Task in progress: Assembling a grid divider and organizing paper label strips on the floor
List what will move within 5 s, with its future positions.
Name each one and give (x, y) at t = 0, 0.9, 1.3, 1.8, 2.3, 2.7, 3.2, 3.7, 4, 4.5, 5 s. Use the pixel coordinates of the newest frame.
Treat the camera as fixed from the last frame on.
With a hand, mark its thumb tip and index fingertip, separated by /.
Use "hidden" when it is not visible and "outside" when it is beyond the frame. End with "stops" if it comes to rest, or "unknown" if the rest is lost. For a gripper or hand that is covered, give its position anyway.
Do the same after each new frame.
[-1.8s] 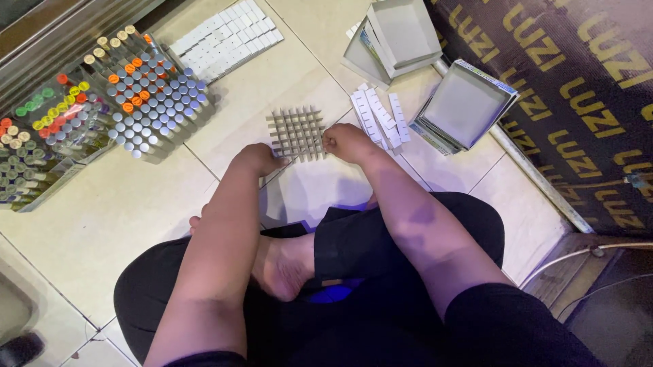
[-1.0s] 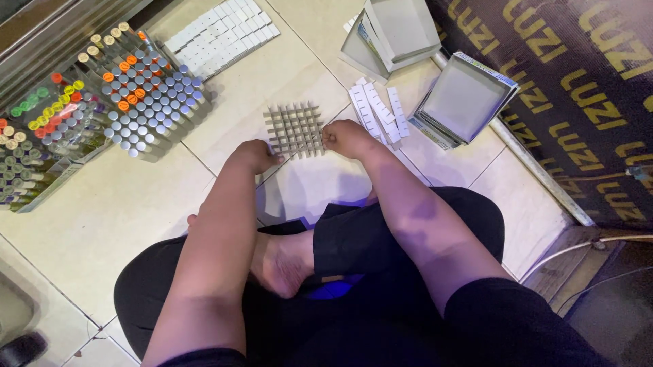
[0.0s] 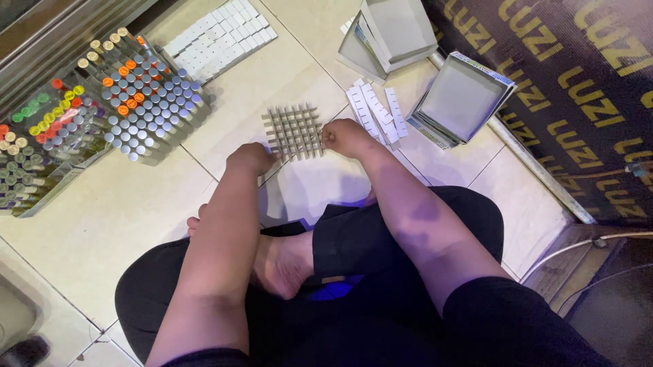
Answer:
cardboard grid divider: (293, 133) (292, 130) (292, 130) (292, 130) (292, 130) (295, 126) (289, 137) (300, 100) (303, 109) (273, 126) (269, 124)
left hand: (282, 157)/(263, 162) (277, 158)/(263, 163) (272, 157)/(257, 163) (275, 156)/(259, 155) (271, 170)/(263, 180) (280, 154)/(273, 164) (292, 134)/(287, 140) (290, 116)/(284, 115) (270, 109)/(269, 114) (236, 77)/(278, 96) (240, 75)/(270, 99)
right hand: (325, 146)/(326, 144) (342, 74)/(322, 79) (457, 79)/(405, 89) (404, 48)/(377, 64) (364, 41)/(352, 57) (318, 115)/(310, 97) (299, 141)/(292, 138) (309, 117)/(312, 106) (313, 128)/(313, 119) (276, 128)/(271, 128) (271, 145)/(274, 159)

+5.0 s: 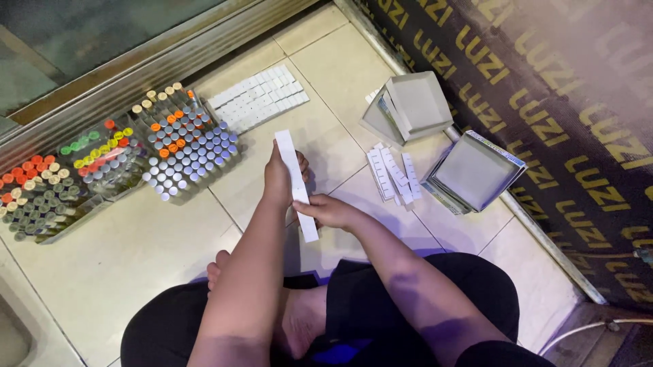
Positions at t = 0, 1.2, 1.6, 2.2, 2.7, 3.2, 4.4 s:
cardboard grid divider: (297, 186) (329, 174) (321, 176) (327, 180) (325, 181) (316, 174) (275, 119)
left hand: (276, 139)/(299, 163) (322, 177)/(318, 175) (317, 184)/(314, 183) (310, 204)/(310, 206) (319, 199)/(323, 180) (314, 198)/(313, 176) (276, 191)/(275, 196)
right hand: (294, 203)/(294, 215) (329, 184)/(334, 183) (324, 195)/(325, 182) (341, 180)/(339, 176) (328, 189)/(331, 192) (322, 179)/(322, 178) (281, 125)/(283, 135)

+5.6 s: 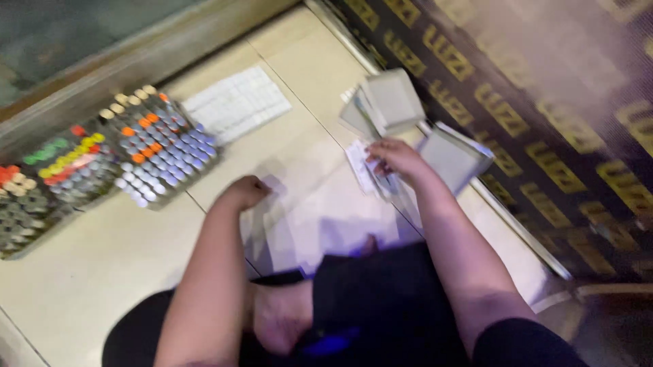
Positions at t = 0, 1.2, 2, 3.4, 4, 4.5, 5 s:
white slotted cardboard strip: hidden hidden (386, 176) (369, 163) (294, 203) (291, 199) (287, 201)
left hand: (268, 191)/(263, 193) (288, 239)/(290, 252) (293, 333)/(303, 319) (286, 210)/(284, 209) stops
right hand: (370, 148)/(369, 151) (375, 195)/(391, 188) (403, 195)/(404, 195) (385, 181)/(386, 167) (376, 174)/(378, 163) (381, 184)/(388, 176) (393, 173)/(393, 171)

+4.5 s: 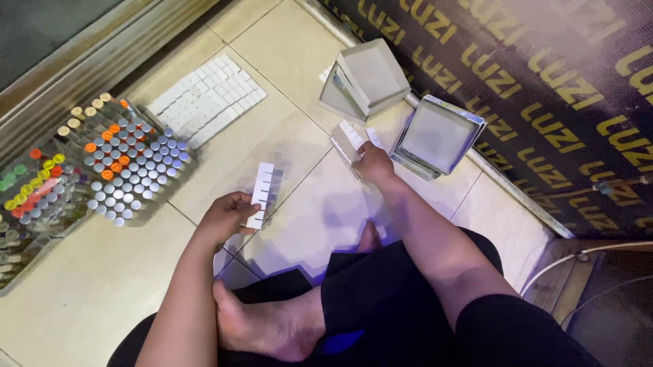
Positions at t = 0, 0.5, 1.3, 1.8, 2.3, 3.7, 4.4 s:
white slotted cardboard strip: (260, 196) (256, 198) (246, 190) (265, 192) (278, 197) (262, 193) (255, 188)
white slotted cardboard strip: (356, 141) (354, 143) (350, 129) (291, 162) (281, 165) (260, 161) (252, 157)
white slotted cardboard strip: hidden hidden hidden hidden hidden (361, 143) (345, 142)
left hand: (261, 207)/(258, 205) (258, 210)/(255, 209) (251, 202)/(243, 192) (270, 204)/(264, 196) (281, 208)/(279, 200) (264, 203)/(261, 197) (260, 197)/(255, 191)
right hand: (354, 165)/(361, 156) (366, 153)/(366, 151) (355, 133)/(364, 125) (293, 168)/(292, 164) (288, 177)/(284, 172) (356, 156)/(362, 151) (345, 131)/(330, 143)

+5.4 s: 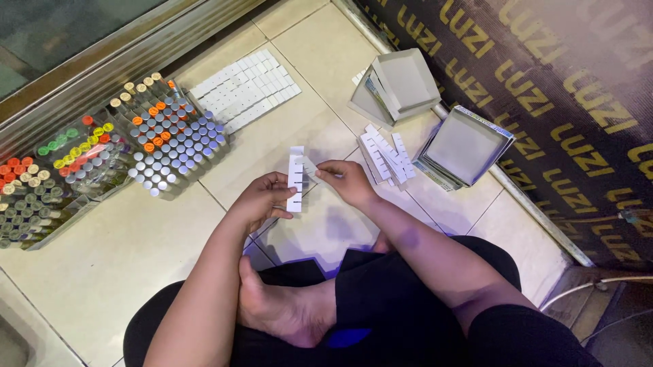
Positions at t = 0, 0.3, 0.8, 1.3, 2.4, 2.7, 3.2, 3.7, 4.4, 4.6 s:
white slotted cardboard strip: (310, 169) (305, 169) (297, 162) (295, 161) (298, 156) (302, 156) (306, 160) (302, 159) stops
white slotted cardboard strip: (401, 151) (401, 151) (401, 151) (401, 148) (337, 166) (310, 170) (310, 167) stops
right hand: (315, 172)/(313, 167) (314, 177)/(310, 172) (366, 157)/(365, 153) (391, 160)/(397, 155) (349, 152)/(337, 145) (317, 175)/(317, 164) (315, 177)/(320, 171) (359, 153)/(358, 147) (412, 163)/(414, 160) (409, 168)/(415, 166)

